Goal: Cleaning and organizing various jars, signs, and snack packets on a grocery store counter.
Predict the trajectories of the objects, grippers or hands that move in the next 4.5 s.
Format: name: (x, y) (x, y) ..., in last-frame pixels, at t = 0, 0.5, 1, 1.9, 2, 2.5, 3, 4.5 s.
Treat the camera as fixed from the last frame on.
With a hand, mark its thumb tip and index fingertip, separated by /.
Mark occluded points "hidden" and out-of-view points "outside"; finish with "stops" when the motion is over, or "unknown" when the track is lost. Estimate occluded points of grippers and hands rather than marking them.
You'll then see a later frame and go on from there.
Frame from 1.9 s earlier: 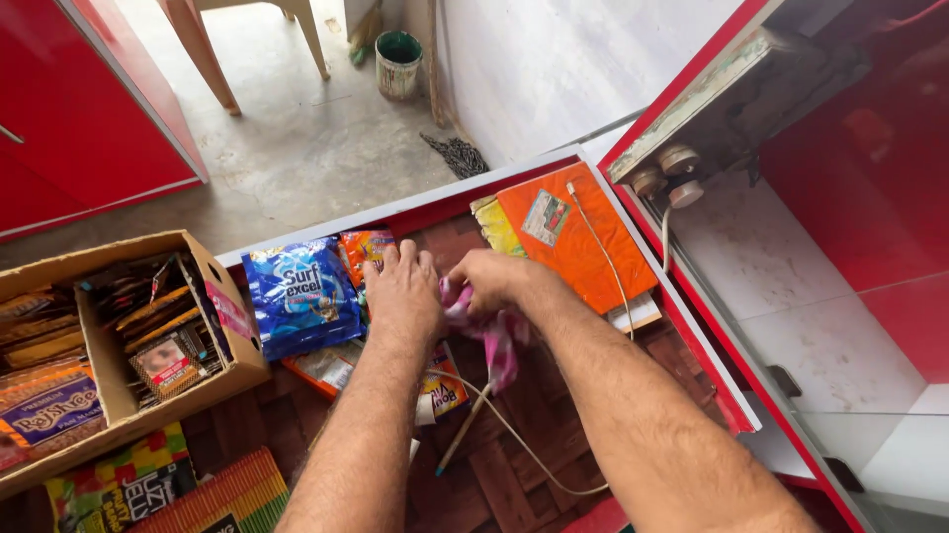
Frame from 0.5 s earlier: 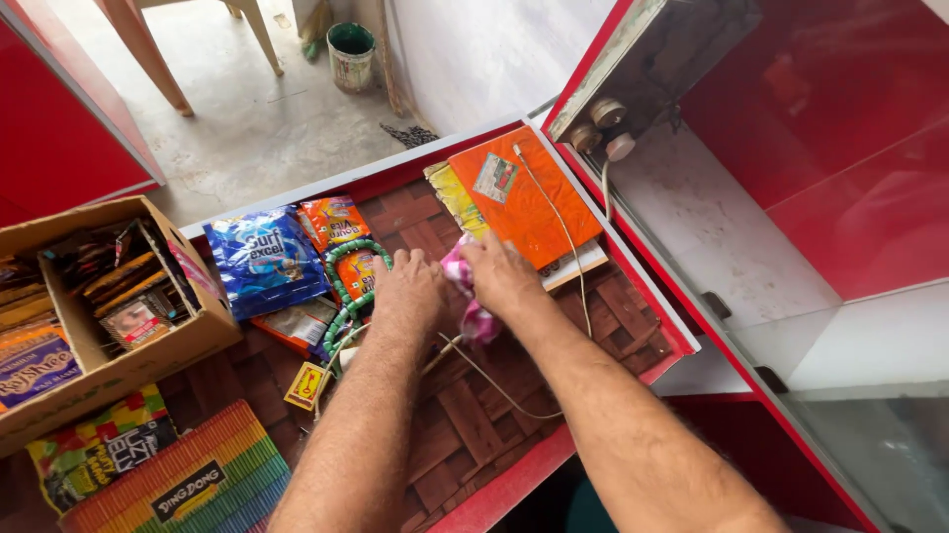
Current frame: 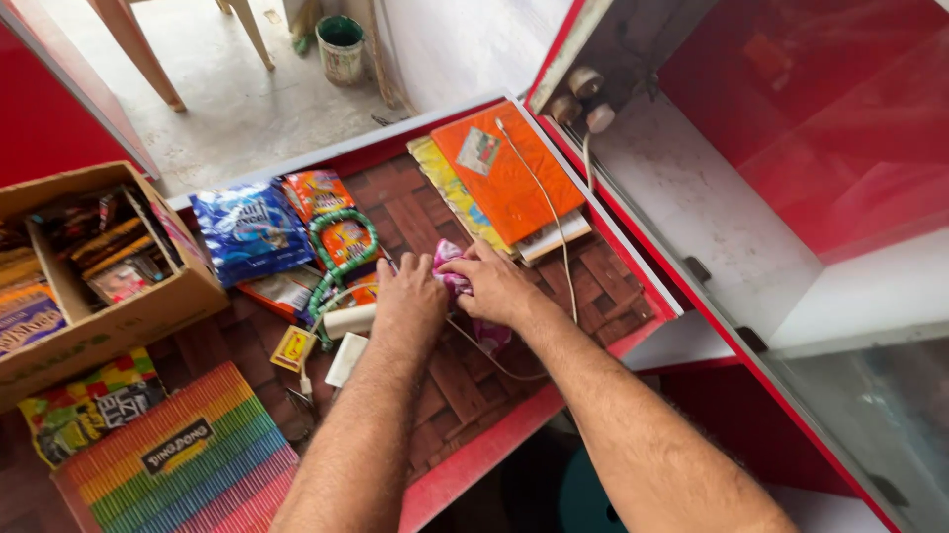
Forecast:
pink and white cloth: (466, 289) (499, 281) (468, 332) (495, 351) (451, 397) (444, 395) (450, 386) (408, 305)
blue Surf Excel packet: (251, 231) (251, 231) (251, 231) (251, 231) (251, 231) (251, 231) (251, 231) (280, 246)
strip of orange Bournvita sachets: (329, 240) (329, 240) (329, 240) (329, 240) (329, 240) (329, 240) (371, 252) (375, 259)
green bead string: (337, 266) (337, 266) (337, 266) (337, 266) (337, 266) (337, 266) (388, 255) (373, 270)
pen with teal tip: (433, 303) (453, 284) (425, 203) (406, 160) stops
small white roll: (350, 320) (350, 320) (350, 320) (404, 292) (410, 289) (440, 274) (447, 251) (447, 251)
white charging cable: (526, 376) (526, 376) (547, 293) (587, 309) (570, 314) stops
left hand: (434, 302)/(431, 286) (433, 285)/(431, 279) (409, 221)/(401, 211) (443, 277)/(449, 263) (440, 281)/(448, 263) (434, 314)/(433, 254) (410, 290)/(384, 235) (363, 291)/(357, 261)
right hand: (462, 300)/(442, 267) (504, 282)/(498, 249) (454, 314)/(456, 290) (483, 348)/(487, 299) (466, 383)/(444, 343) (460, 377)/(437, 342) (459, 374)/(441, 330) (413, 310)/(405, 270)

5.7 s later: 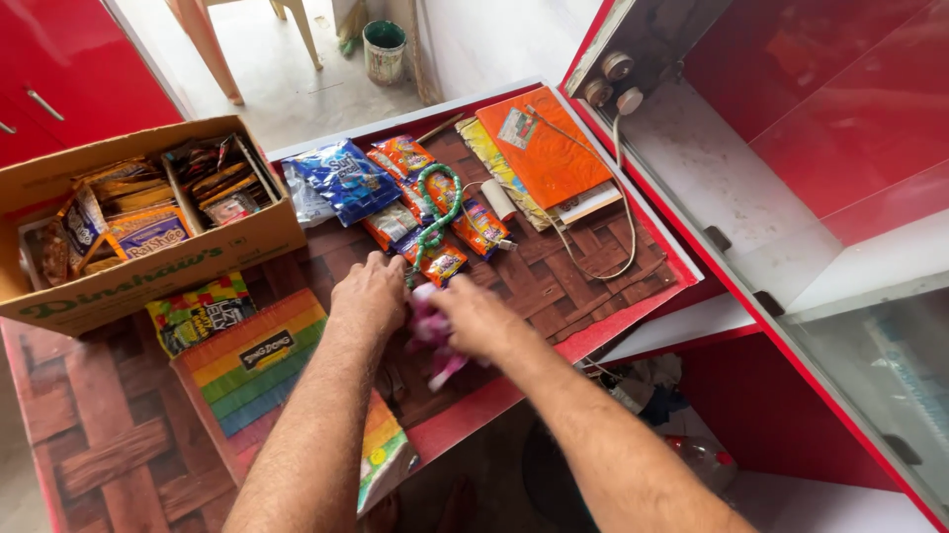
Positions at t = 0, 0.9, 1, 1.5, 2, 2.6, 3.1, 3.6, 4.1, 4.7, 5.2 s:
pink and white cloth: (436, 333) (469, 339) (467, 340) (455, 365) (451, 353) (459, 361) (489, 331) (554, 305) (603, 284) (595, 265) (515, 253)
thin dark-framed eyeglasses: (396, 385) (396, 385) (396, 385) hidden hidden (407, 323) (458, 279) (539, 226) (576, 209) (569, 187) (575, 175)
left hand: (400, 296)/(397, 274) (415, 307)/(443, 258) (418, 298)/(443, 255) (395, 296)/(411, 263) (386, 315)/(393, 288) (400, 290)/(386, 287) (444, 246)/(437, 250) (514, 226)/(498, 215) (554, 205)/(538, 184) (564, 205)/(543, 171) (481, 211)/(465, 194)
right hand: (448, 341)/(428, 303) (460, 334)/(452, 311) (456, 334)/(451, 307) (425, 344)/(439, 340) (430, 349)/(432, 318) (420, 350)/(428, 323) (467, 289)/(468, 289) (532, 255)/(548, 241) (580, 243)/(597, 224) (583, 214)/(608, 213) (498, 223)/(537, 203)

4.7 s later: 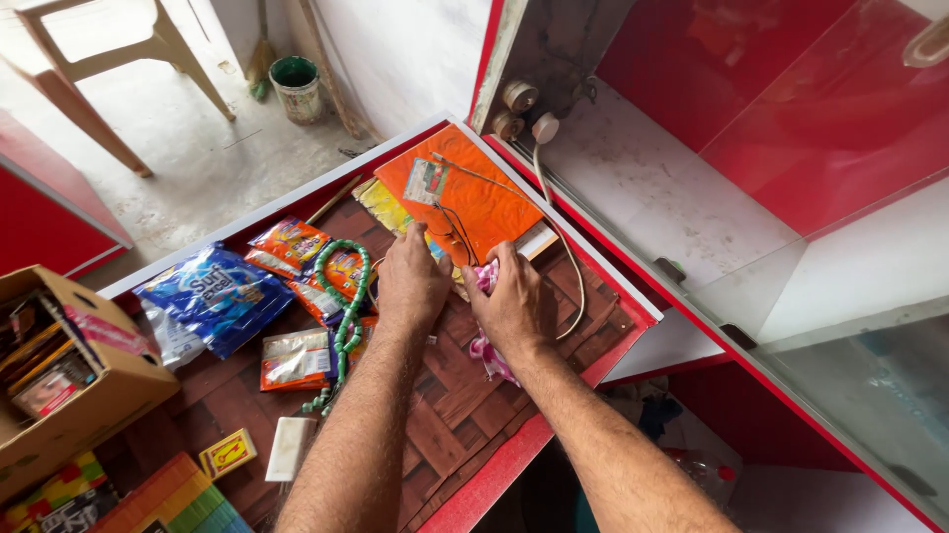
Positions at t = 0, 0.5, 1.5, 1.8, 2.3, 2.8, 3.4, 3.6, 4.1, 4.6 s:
pink and white cloth: (486, 323) (381, 334) (303, 387) (309, 379) (319, 374) (384, 414) (405, 324) (420, 325) (465, 279) (352, 312)
white charger plug: (291, 449) hidden hidden hidden hidden hidden hidden (396, 323) (456, 296) (461, 289)
thin dark-framed eyeglasses: (452, 237) (456, 216) stops
left hand: (448, 259)/(420, 226) (349, 285)/(331, 268) (283, 367)/(283, 351) (284, 382)/(281, 361) (308, 373)/(303, 344) (351, 363)/(342, 345) (381, 354)/(371, 328) (417, 347)/(393, 322) (463, 290)/(448, 263) (330, 292)/(310, 282)
right hand: (463, 270)/(493, 263) (353, 305)/(398, 273) (293, 378)/(293, 338) (301, 379)/(291, 341) (333, 379)/(320, 330) (369, 373)/(369, 334) (398, 368)/(381, 316) (423, 362)/(423, 302) (480, 281)/(475, 249) (339, 298)/(357, 255)

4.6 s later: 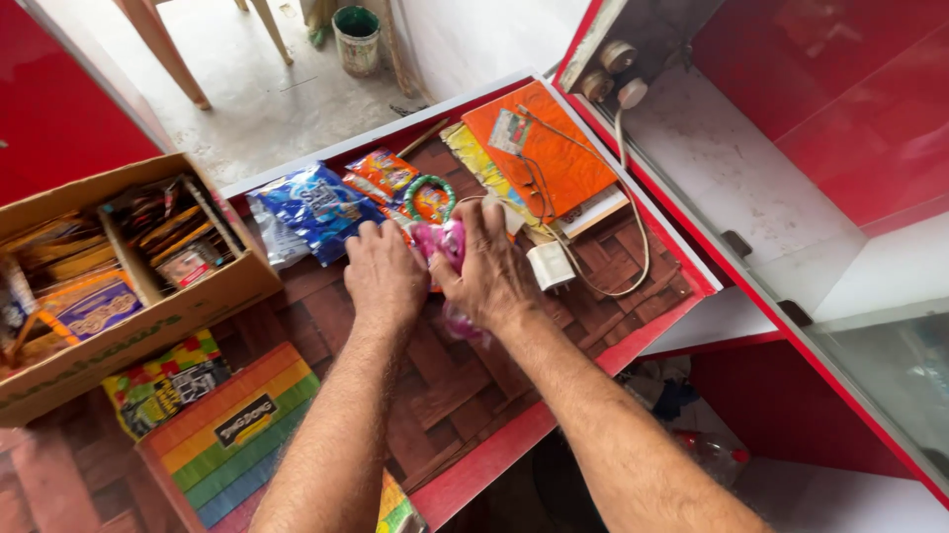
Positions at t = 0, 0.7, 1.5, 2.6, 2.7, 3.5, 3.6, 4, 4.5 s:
pink and white cloth: (448, 269) (407, 317) (426, 266) (411, 298) (420, 286) (421, 325) (410, 334) (417, 366) (412, 369)
rainbow Ding Dong notebook: (267, 456) (267, 456) (267, 456) (267, 456) (267, 456) (267, 456) (267, 456) (314, 532) (328, 518)
blue Surf Excel packet: (319, 212) (319, 212) (351, 206) (361, 208) (365, 203) (374, 206) stops
left hand: (413, 251)/(394, 240) (375, 250)/(370, 233) (373, 246)/(381, 205) (361, 238)/(360, 219) (364, 250)/(364, 225) (345, 336)/(337, 306) (328, 358)/(316, 334) (335, 442)/(282, 420) (326, 451)/(242, 432)
right hand: (436, 255)/(458, 214) (402, 283)/(382, 253) (401, 307)/(396, 298) (344, 324)/(342, 298) (341, 304)/(349, 255) (357, 361)/(381, 332) (355, 368)/(374, 352) (364, 421)/(368, 357) (386, 418)/(393, 368)

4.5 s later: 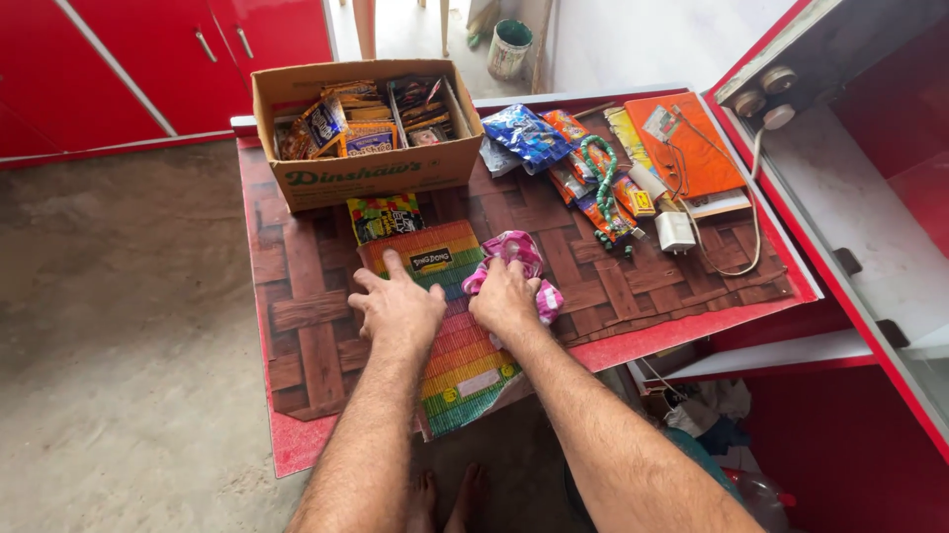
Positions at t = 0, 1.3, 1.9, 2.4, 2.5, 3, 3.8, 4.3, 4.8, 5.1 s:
pink and white cloth: (513, 272) (576, 281) (698, 218) (750, 160) (747, 182) (738, 198) (634, 190) (564, 247) (546, 236) (607, 239)
rainbow Ding Dong notebook: (442, 326) (525, 295) (669, 224) (708, 185) (713, 201) (744, 169) (754, 146) stops
colourful fruit jelly packet: (385, 216) (385, 216) (385, 216) (385, 216) (385, 216) (385, 216) (385, 216) (385, 216) (438, 232) (439, 238)
left hand: (441, 293)/(385, 252) (485, 214)/(479, 219) (634, 191)/(593, 177) (663, 196)/(628, 165) (671, 208)/(637, 177) (697, 210)/(667, 186) (601, 158)/(592, 146) (532, 201)/(543, 184) (487, 250)/(492, 235) (488, 245)/(498, 226)
right hand: (479, 300)/(496, 267) (566, 253)/(592, 245) (691, 204)/(717, 181) (732, 174)/(736, 153) (723, 196)/(716, 182) (705, 224)/(699, 198) (633, 155)/(663, 144) (503, 260)/(493, 227) (496, 276)/(500, 242) (572, 250)/(582, 219)

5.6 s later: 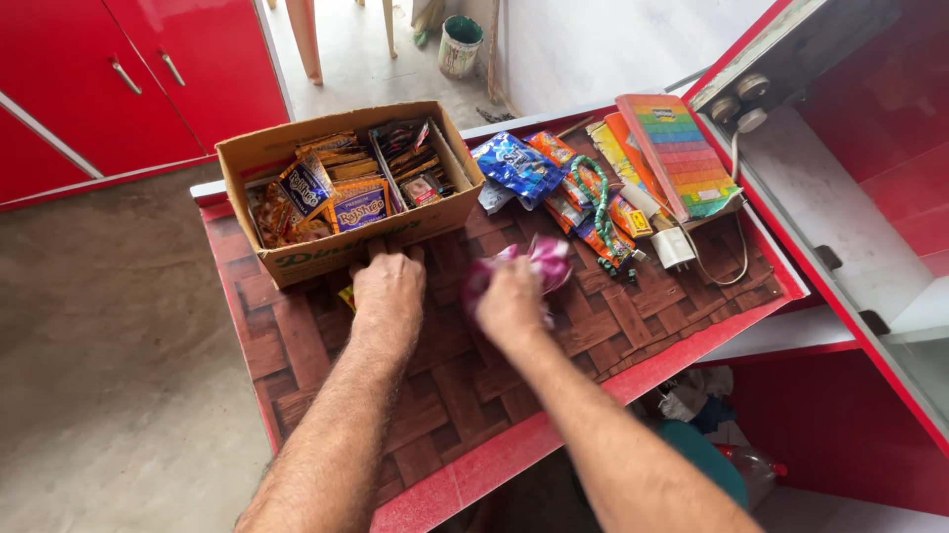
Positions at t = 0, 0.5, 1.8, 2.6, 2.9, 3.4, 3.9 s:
pink and white cloth: (519, 277) (472, 311) (453, 293) (445, 290) (439, 293) (297, 309) (288, 313)
colourful fruit jelly packet: (353, 295) (422, 279) (408, 280) (417, 254) (417, 254) (417, 254) hidden
Dinshaw's cardboard box of sachets: (353, 191) (353, 191) (353, 191) (342, 202) (328, 210) (314, 175) (305, 173)
left hand: (404, 298)/(406, 282) (409, 284)/(413, 264) (394, 283)/(392, 279) (396, 262)/(394, 256) (392, 256)/(392, 253) (391, 232)/(391, 226) (386, 231)/(386, 230)
right hand: (492, 291)/(498, 270) (486, 299)/(486, 290) (445, 350)/(435, 310) (410, 324)/(394, 283) (412, 330)/(384, 306) (331, 316)/(322, 282) (365, 269)/(376, 247)

